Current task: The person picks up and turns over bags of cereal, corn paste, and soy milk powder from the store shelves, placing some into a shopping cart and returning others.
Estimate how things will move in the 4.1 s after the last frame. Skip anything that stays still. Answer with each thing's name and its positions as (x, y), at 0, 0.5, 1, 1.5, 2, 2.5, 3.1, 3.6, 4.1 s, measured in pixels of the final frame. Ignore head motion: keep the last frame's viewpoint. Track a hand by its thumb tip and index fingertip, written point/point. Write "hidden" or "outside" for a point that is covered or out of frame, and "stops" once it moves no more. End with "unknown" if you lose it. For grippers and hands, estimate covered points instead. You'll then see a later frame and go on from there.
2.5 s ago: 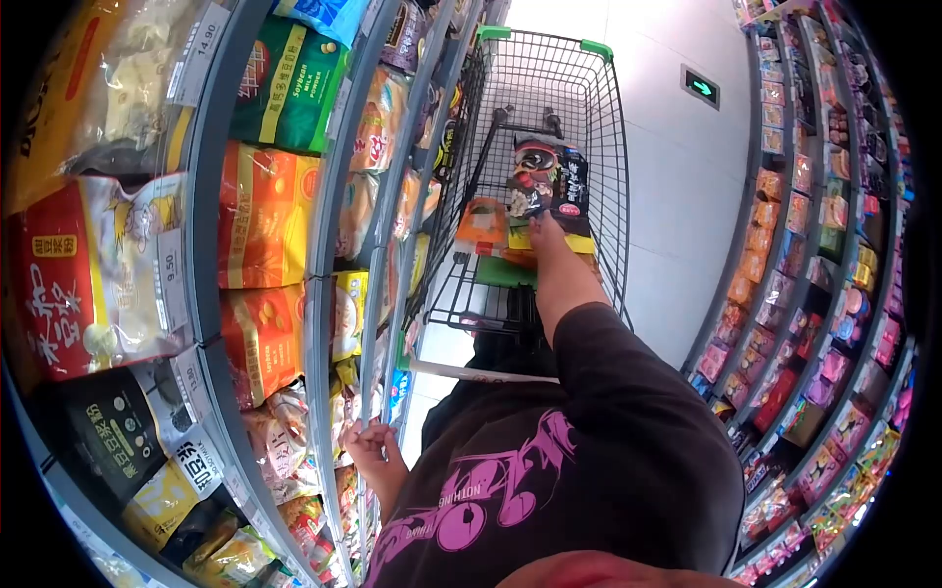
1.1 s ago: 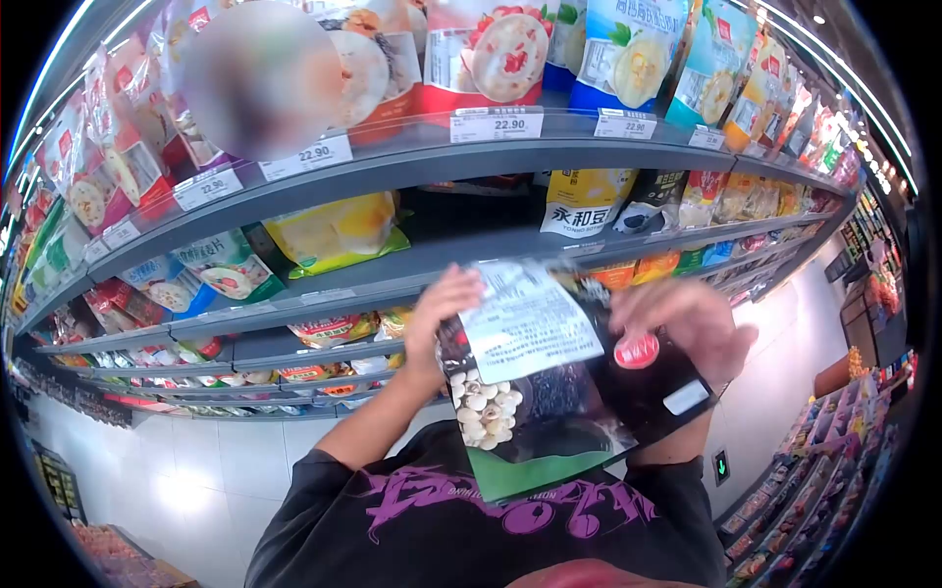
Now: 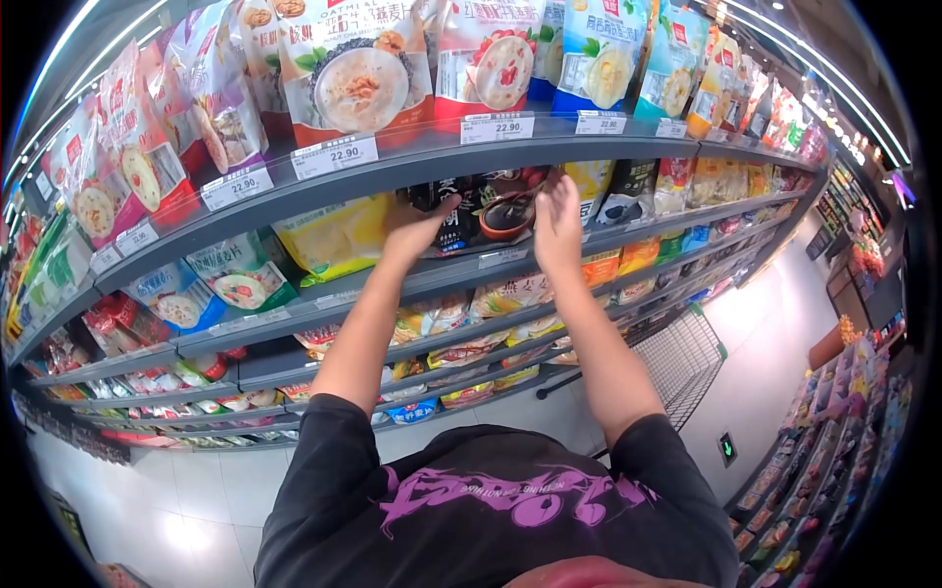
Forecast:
yellow corn paste bag: (643, 409) (643, 409) (643, 409) (643, 409) (643, 409) (643, 409) (586, 451) (611, 429) (439, 302)
wire shopping cart with green corners: (670, 367) (664, 375) (662, 377) (651, 383) (617, 431) (594, 439) (610, 425) stops
left hand: (452, 202)/(422, 191) (456, 210)/(431, 225) (437, 496)/(419, 490) outside outside (347, 562)/(345, 563) (361, 544)/(357, 545) (406, 460)/(404, 444) (316, 333)/(291, 296)
right hand: (541, 196)/(559, 172) (625, 373)/(628, 374) (609, 422)/(618, 432) (598, 448)/(604, 452) (552, 474)/(561, 479) (545, 487)/(551, 482) (572, 471)/(580, 472) (613, 421)/(606, 429) (418, 318)/(418, 289)

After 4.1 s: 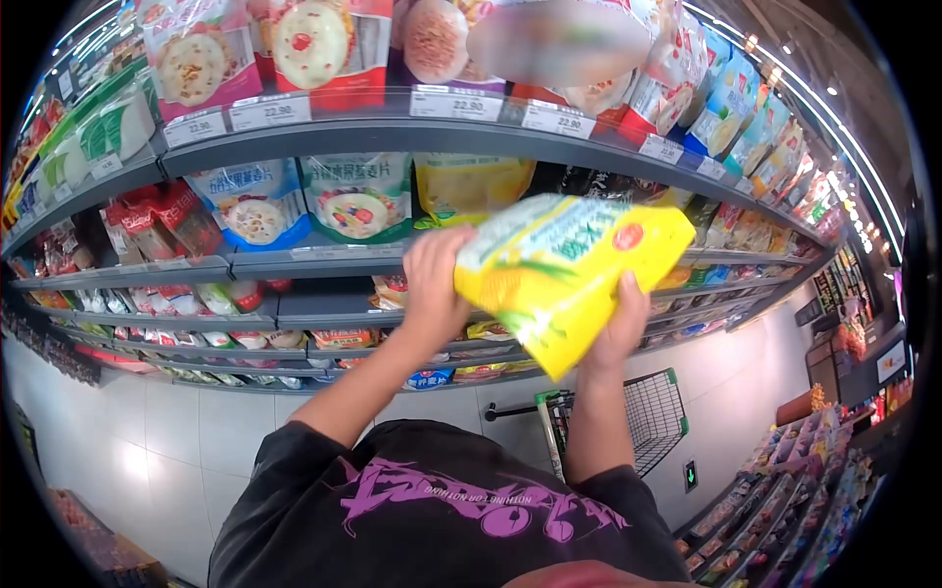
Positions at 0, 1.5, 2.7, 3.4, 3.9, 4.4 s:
yellow corn paste bag: (571, 273) (476, 195) stops
brown cereal bag: hidden hidden (555, 471) (581, 463) (454, 394) (297, 309)
wire shopping cart with green corners: (636, 420) (586, 451) (606, 442) (581, 436) (492, 443) (492, 443)
left hand: (472, 277)/(471, 233) (431, 411)/(430, 404) (522, 477)/(516, 458) (482, 469)/(482, 448) (391, 392)/(413, 414) (247, 301)/(292, 306)
right hand: (616, 280)/(608, 257) (562, 469)/(554, 478) (554, 490)/(557, 487) (580, 468)/(580, 466) (462, 406)/(465, 402) (283, 317)/(281, 312)

